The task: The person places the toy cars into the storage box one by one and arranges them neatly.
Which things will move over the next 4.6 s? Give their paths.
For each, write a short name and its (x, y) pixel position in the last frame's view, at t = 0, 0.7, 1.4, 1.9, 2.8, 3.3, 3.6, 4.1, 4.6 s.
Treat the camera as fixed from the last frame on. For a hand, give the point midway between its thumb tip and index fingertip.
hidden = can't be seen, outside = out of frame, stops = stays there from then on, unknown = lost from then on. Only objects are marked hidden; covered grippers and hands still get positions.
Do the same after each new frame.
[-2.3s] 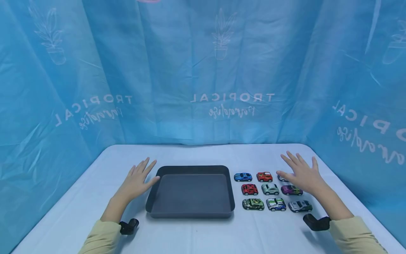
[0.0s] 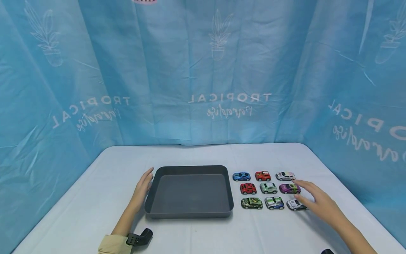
white and dark green toy car: (298, 205) (298, 205) (298, 205) (298, 204) (298, 204) (298, 201) (296, 198) (295, 197) (293, 196)
right hand: (294, 188) (296, 195) (295, 200) (294, 203) (296, 204) (296, 200) (296, 198) (295, 196) (293, 196)

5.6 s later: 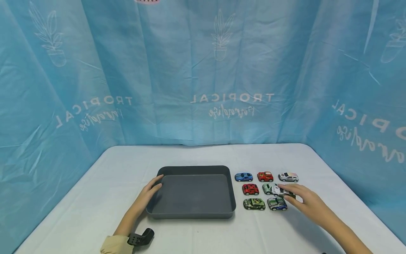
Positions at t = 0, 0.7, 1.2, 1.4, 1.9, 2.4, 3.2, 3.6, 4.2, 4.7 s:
white and dark green toy car: (283, 190) (267, 189) (258, 189) (252, 189) (241, 189) (228, 187) (206, 194) (195, 199) (180, 203) (177, 203)
right hand: (282, 191) (266, 190) (256, 189) (252, 190) (240, 189) (227, 188) (205, 195) (193, 200) (178, 204) (173, 204)

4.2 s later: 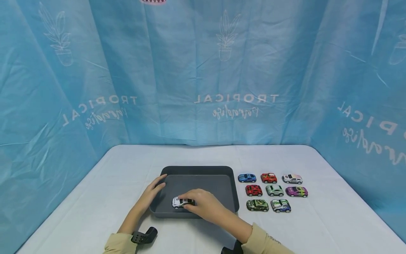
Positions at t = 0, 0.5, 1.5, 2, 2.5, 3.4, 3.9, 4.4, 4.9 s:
right hand: (181, 203) (177, 204) (177, 208) (178, 200) (188, 194) (209, 186) (223, 183) (240, 181) (256, 179)

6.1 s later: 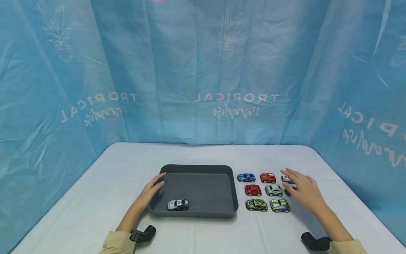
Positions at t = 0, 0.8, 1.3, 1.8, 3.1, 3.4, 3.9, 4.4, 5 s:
purple and lime toy car: (292, 190) (292, 190) (295, 191) (296, 191) (289, 183) (286, 182) (278, 181) (268, 185) (259, 191)
right hand: (283, 177) (287, 188) (291, 192) (292, 192) (285, 184) (282, 182) (275, 182) (266, 185) (257, 190)

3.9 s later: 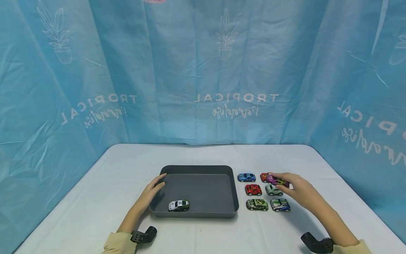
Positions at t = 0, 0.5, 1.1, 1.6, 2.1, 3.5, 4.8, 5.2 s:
purple and lime toy car: (278, 181) (269, 185) (260, 190) (251, 196) (238, 196) (191, 188) (180, 194) (179, 194)
right hand: (275, 181) (266, 185) (257, 190) (249, 196) (235, 196) (188, 189) (176, 195) (177, 195)

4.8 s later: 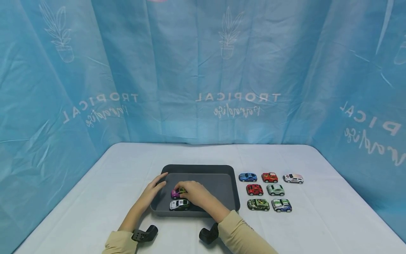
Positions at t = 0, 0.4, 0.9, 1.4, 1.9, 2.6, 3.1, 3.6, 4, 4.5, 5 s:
right hand: (177, 194) (178, 194) (178, 191) (184, 188) (195, 184) (213, 183) (230, 177) (248, 169) (265, 165) (282, 169) (292, 176)

